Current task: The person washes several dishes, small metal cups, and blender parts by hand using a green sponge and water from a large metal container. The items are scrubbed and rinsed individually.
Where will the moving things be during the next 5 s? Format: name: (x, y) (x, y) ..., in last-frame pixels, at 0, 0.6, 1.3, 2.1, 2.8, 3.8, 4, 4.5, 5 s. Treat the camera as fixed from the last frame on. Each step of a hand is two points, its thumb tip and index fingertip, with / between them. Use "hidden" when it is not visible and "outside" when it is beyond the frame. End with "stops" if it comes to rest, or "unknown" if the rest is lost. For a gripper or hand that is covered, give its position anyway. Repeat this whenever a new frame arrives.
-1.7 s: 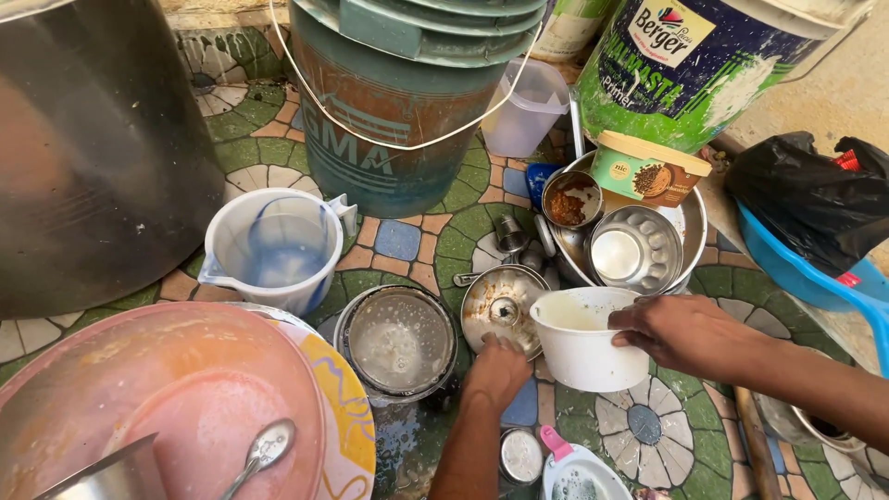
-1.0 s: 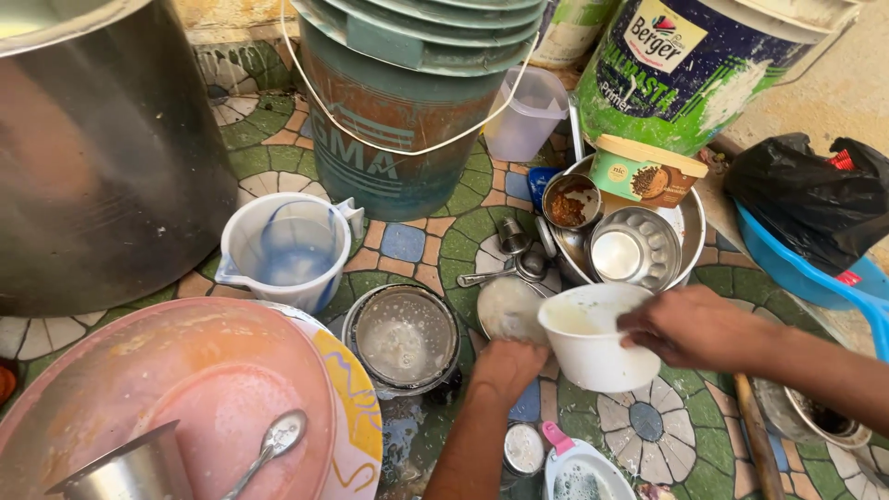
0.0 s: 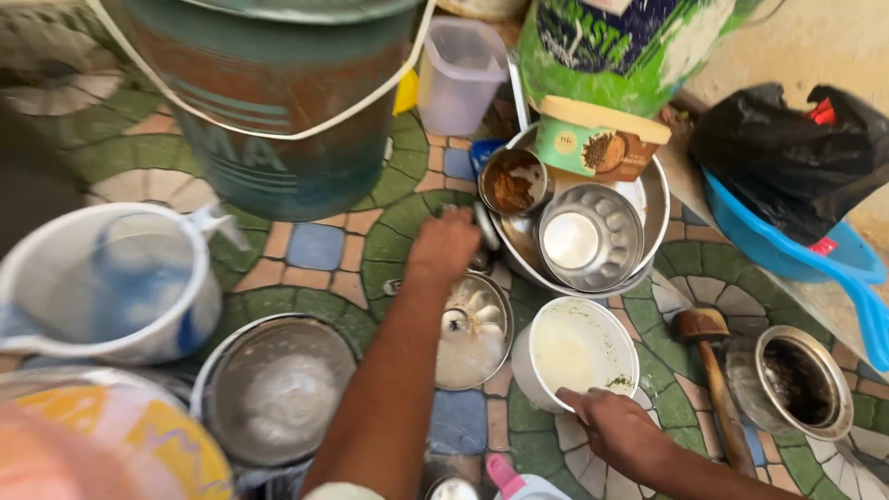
white plastic tub: (575, 356) (585, 344) (600, 351) outside stops
small steel cup: (450, 218) (469, 194) (452, 226) outside outside hidden hidden hidden hidden
white soap dish with pink handles: (531, 490) (531, 490) (531, 490) (531, 490) outside outside stops
left hand: (459, 246)/(462, 244) (443, 209)/(469, 173) (434, 211)/(437, 207) (353, 462)/(355, 430) outside outside outside outside outside
right hand: (593, 423)/(561, 393) (601, 431)/(569, 402) (595, 429)/(568, 406) outside outside outside outside outside outside

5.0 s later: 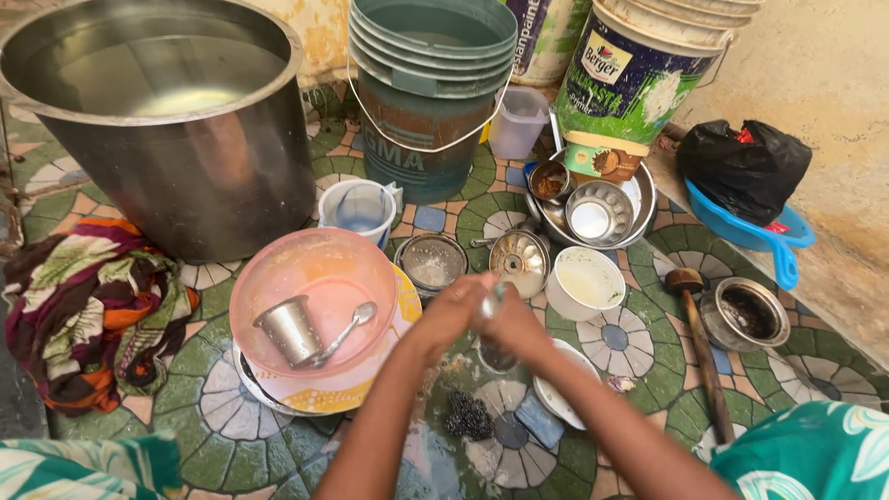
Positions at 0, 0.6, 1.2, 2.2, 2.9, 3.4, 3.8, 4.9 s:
small steel cup: (489, 304) (355, 311) (339, 314) stops
tall steel tumbler: (496, 353) (496, 353) (495, 349) (509, 206) (466, 261) (488, 279) (464, 286) (391, 270)
green scrub sponge: (496, 294) (537, 321) (513, 338) (551, 206) (507, 276) hidden hidden (523, 258)
left hand: (487, 281)/(498, 287) (362, 292)/(343, 256) (403, 281)/(386, 260) (488, 156)/(494, 190) (490, 229)/(483, 233) (501, 233)/(504, 235) (467, 242)/(465, 257) (429, 256)/(415, 258)
right hand: (471, 321)/(476, 307) (522, 331)/(540, 317) (494, 346)/(509, 322) (502, 255)/(521, 197) (515, 269)/(516, 254) (517, 244)/(487, 252) (473, 321)/(467, 304) (499, 263)/(517, 262)

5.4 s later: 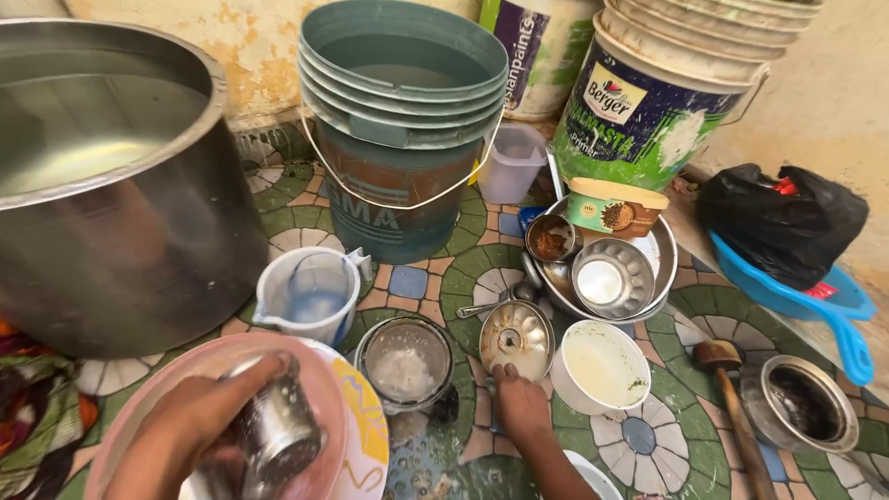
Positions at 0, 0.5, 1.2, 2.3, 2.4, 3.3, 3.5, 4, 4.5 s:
fluted steel blender lid: (515, 342) (505, 359) (626, 368) (608, 355) stops
tall steel tumbler: (276, 417) (285, 391) (260, 393) stops
green scrub sponge: hidden hidden hidden (572, 286) (580, 282) (721, 238) (708, 187) (530, 435) (459, 464)
dimpled steel bowl: (610, 278) (610, 278) (610, 278) (610, 270) (614, 270) (618, 370) (538, 316) (459, 347) hidden
left hand: (273, 363)/(263, 386) (277, 376)/(209, 369) (374, 336)/(341, 348) (451, 314)/(448, 312) (452, 314)/(449, 314) (609, 251)/(547, 288) (519, 171)/(481, 235) (374, 240)/(396, 295) (434, 306)/(461, 346)
right hand: (504, 392)/(500, 379) (499, 408)/(492, 395) (612, 400)/(605, 397) (578, 297)/(584, 288) (584, 295)/(591, 284) (661, 272)/(627, 265) (679, 184)/(636, 199) (542, 449)/(525, 416) (465, 449)/(441, 353)

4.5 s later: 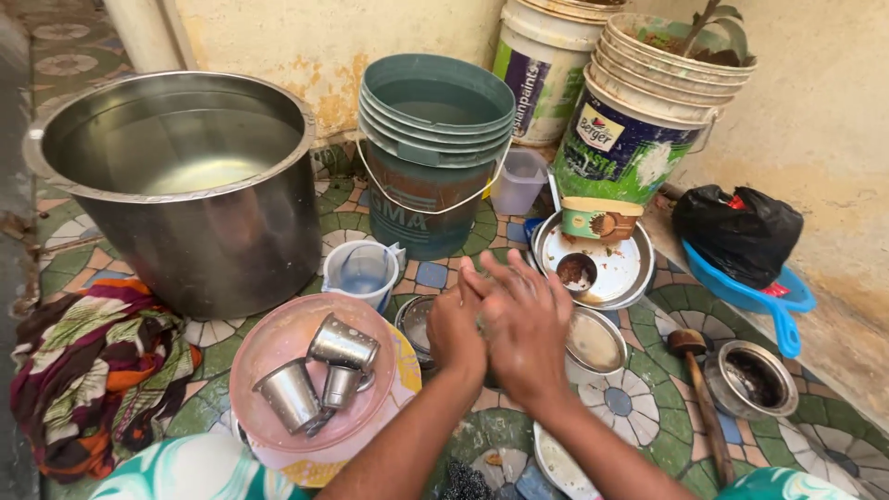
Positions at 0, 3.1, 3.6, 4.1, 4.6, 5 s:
green scrub sponge: (485, 319) (557, 310) hidden hidden hidden hidden
dimpled steel bowl: hidden (518, 336) (490, 317) (479, 291) (510, 336) (540, 358)
left hand: (469, 263)/(482, 297) (560, 288)/(504, 301) (437, 262)/(468, 290) (407, 247)/(438, 254) (475, 268)/(490, 303) (520, 284)/(523, 311)

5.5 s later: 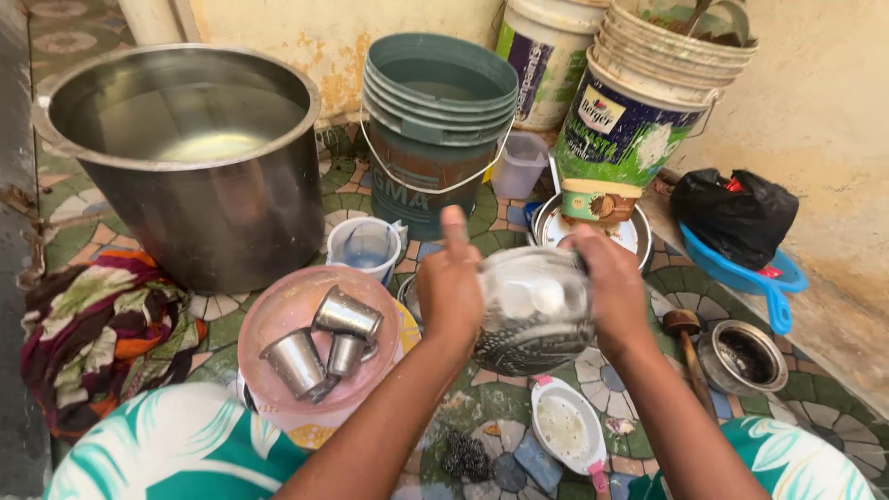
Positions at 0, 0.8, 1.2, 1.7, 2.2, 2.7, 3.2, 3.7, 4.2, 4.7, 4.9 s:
green scrub sponge: hidden hidden (588, 272) (537, 291) (488, 310) hidden hidden hidden hidden hidden (514, 300)
dimpled steel bowl: (532, 310) (522, 302) (527, 303) (514, 222) (512, 245) (499, 295) (490, 281) (490, 283) (497, 280) (491, 285) (513, 303)
left hand: (455, 218)/(480, 281) (461, 222)/(482, 280) (478, 220)/(477, 281) (476, 248)/(469, 233) (462, 265)/(445, 236) (456, 287)/(460, 253) (440, 270)/(436, 233) (437, 279)/(441, 248) (442, 293)/(435, 264) (442, 266)/(446, 249) (464, 272)/(462, 257)
right hand: (583, 233)/(557, 258) (569, 237)/(552, 269) (582, 249)/(567, 277) (508, 280)/(527, 281) (484, 320)/(487, 287) (524, 363)/(508, 345) (532, 344)/(509, 331) (513, 366)/(494, 337) (488, 361)/(471, 328) (475, 364)/(483, 330) (467, 367)/(491, 297)

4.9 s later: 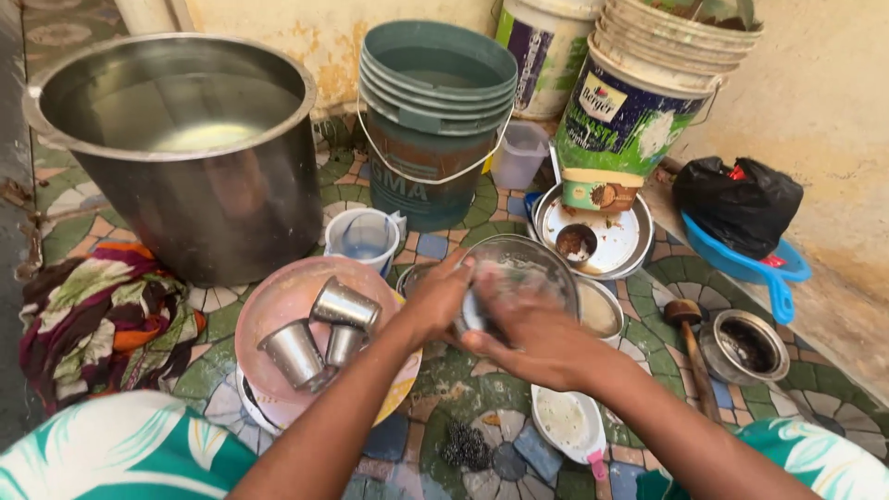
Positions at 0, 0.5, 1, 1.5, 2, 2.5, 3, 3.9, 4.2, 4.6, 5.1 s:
green scrub sponge: (517, 287) (501, 326) (523, 324) (542, 323) (591, 358) (600, 360) hidden hidden (565, 272) (660, 307) (603, 390)
dimpled steel bowl: (515, 292) (513, 329) (485, 301) (313, 228) (306, 292) (328, 297) stops
steel spoon: hidden hidden hidden (509, 266) (509, 266) (509, 266) (511, 247) (485, 259) (475, 264) (482, 335) (492, 430)
small round steel cap: hidden hidden hidden (539, 259) (539, 259) (539, 259) (535, 246) (507, 293) (541, 261) (610, 277) (522, 361)
left hand: (466, 260)/(464, 245) (472, 282)/(473, 275) (439, 306)/(435, 270) (315, 257)/(339, 197) (336, 303)/(360, 258) (456, 268)/(459, 248) (501, 269)/(500, 259) (491, 275)/(492, 265) (538, 288)/(523, 257) (590, 294)/(587, 298) (523, 359)/(521, 357)
right hand: (469, 354)/(493, 285) (486, 400)/(470, 335) (469, 372)/(474, 348) (533, 336)/(547, 317) (609, 366)/(595, 347) (583, 332)/(585, 338) (532, 280)/(532, 255) (508, 321)/(522, 300) (553, 297)/(551, 284) (644, 260)/(633, 244) (602, 397)/(614, 382)

